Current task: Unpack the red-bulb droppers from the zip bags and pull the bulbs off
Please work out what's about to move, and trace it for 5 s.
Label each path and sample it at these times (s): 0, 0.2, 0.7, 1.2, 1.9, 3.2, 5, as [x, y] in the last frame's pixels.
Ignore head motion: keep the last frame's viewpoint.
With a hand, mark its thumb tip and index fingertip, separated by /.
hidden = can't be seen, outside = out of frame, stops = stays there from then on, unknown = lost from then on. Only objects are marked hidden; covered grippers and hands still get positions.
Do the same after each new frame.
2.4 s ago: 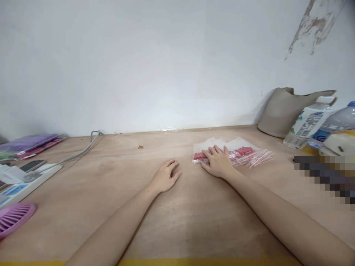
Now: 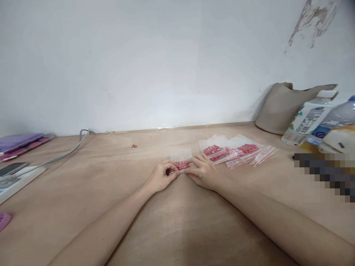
clear zip bag: [181, 161] [180, 162] [181, 158] [180, 162] [181, 170] [179, 170] [155, 162]
bunch of red-bulb droppers: hidden hidden hidden hidden hidden [187, 170] [188, 149]
left hand: [179, 172]/[178, 174] [179, 172]/[177, 175] [183, 168]/[183, 171] [175, 160]/[175, 164] [182, 177]/[182, 164] [182, 177]/[183, 162] [161, 165]/[155, 157]
right hand: [188, 170]/[184, 173] [188, 169]/[187, 173] [190, 168]/[186, 170] [189, 173]/[186, 175] [196, 163]/[191, 163] [187, 171]/[188, 169] [189, 155]/[184, 154]

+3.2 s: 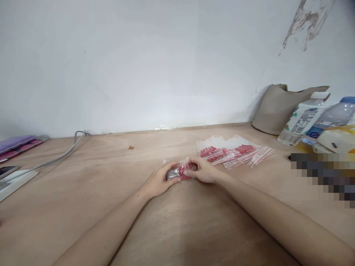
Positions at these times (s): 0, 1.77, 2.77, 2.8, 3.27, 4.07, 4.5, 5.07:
clear zip bag: [176, 171] [153, 164] [141, 168] [140, 168] [146, 165] [159, 184] stops
bunch of red-bulb droppers: [185, 171] [186, 150] [178, 158] stops
pair of red-bulb droppers: hidden hidden hidden hidden hidden [165, 188] [165, 185] [172, 182]
left hand: [180, 179]/[180, 163] [158, 167]/[153, 158] [171, 166]/[168, 156] [169, 165]/[166, 156] [161, 167]/[153, 159] [161, 191]/[167, 172] [160, 187]/[166, 173] [162, 190]/[167, 171]
right hand: [184, 173]/[186, 171] [186, 156]/[182, 156] [183, 159]/[180, 160] [184, 158]/[181, 158] [186, 161]/[185, 160] [173, 185]/[170, 182] [174, 187]/[169, 190] [172, 191]/[173, 184]

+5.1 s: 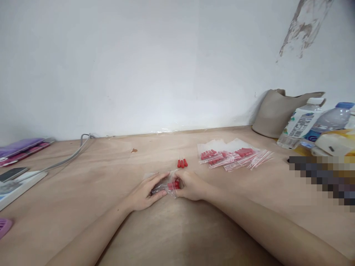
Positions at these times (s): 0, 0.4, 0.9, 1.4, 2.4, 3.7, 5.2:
clear zip bag: [163, 185] [162, 184] [140, 171] [131, 171] [126, 175] stops
clear zip bag: [209, 154] [209, 154] [209, 154] [209, 154] [208, 153] [174, 195] [177, 188]
pair of red-bulb droppers: [175, 184] [179, 172] [180, 149] [185, 151] [195, 157] stops
left hand: [164, 192]/[169, 173] [164, 198]/[169, 175] [146, 176]/[141, 170] [137, 169]/[134, 162] [180, 173]/[176, 157] [186, 185]/[189, 186] [180, 192]/[183, 175]
right hand: [174, 193]/[175, 186] [181, 172]/[178, 169] [181, 152]/[178, 149] [170, 169]/[170, 167] [212, 152]/[210, 152] [184, 185]/[186, 172] [193, 186]/[182, 183]

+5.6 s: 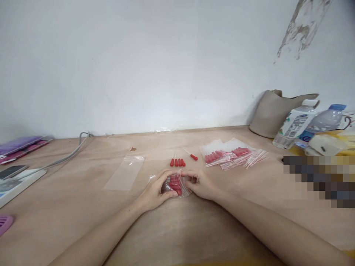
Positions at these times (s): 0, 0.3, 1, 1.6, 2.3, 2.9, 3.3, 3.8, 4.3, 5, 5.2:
pair of red-bulb droppers: hidden hidden [180, 181] [179, 179] [185, 174] [199, 144] [186, 157] [189, 158] stops
right hand: [187, 183]/[176, 178] [180, 189]/[177, 180] [183, 185]/[180, 182] [178, 186]/[178, 179] [186, 174]/[188, 171] [201, 147]/[200, 144] [189, 159]/[184, 159] [195, 157]/[192, 153] [193, 159]/[192, 156] [180, 192]/[179, 187] [181, 191]/[182, 186]

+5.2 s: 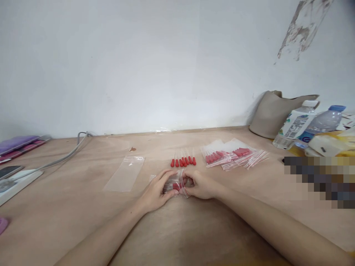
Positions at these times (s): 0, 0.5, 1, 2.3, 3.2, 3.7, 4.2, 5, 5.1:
clear zip bag: [173, 183] [174, 187] [170, 190] [140, 179] [129, 178] stops
clear zip bag: [212, 154] [212, 154] [212, 154] [213, 154] [186, 177] [174, 193] [171, 195] [172, 193] [173, 193]
bunch of red-bulb droppers: [177, 185] [188, 179] [209, 146] [193, 158] stops
left hand: [177, 191]/[179, 173] [178, 196]/[184, 176] [177, 202]/[179, 186] [144, 166]/[137, 157] [158, 172]/[156, 162] [182, 200]/[186, 188] [178, 180]/[189, 178] [179, 180]/[181, 183] [180, 180]/[181, 183]
right hand: [182, 192]/[182, 187] [190, 186]/[188, 179] [214, 148]/[210, 145] [217, 153]/[223, 154] [191, 160]/[194, 161] [190, 173]/[197, 181] [186, 184]/[189, 193] [191, 184]/[188, 185] [190, 184]/[187, 186]

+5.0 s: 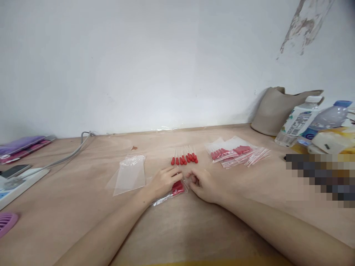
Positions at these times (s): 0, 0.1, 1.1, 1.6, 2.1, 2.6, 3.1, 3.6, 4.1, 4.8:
clear zip bag: [171, 190] [172, 190] [172, 190] [171, 187] [174, 182] stops
pair of red-bulb droppers: hidden hidden hidden hidden hidden [182, 181] [192, 173] [187, 138] [177, 156] [178, 157]
left hand: [179, 178]/[182, 180] [180, 178]/[181, 181] [183, 180]/[182, 182] [176, 178]/[181, 174] [178, 191]/[178, 169] [179, 192]/[179, 172] stops
right hand: [191, 182]/[188, 183] [190, 182]/[187, 184] [188, 177]/[188, 183] [191, 180]/[181, 179] [183, 191]/[178, 180] [181, 190]/[181, 185] [195, 175]/[193, 170] [188, 139]/[184, 138] [176, 162]/[175, 163] [184, 183]/[182, 179]

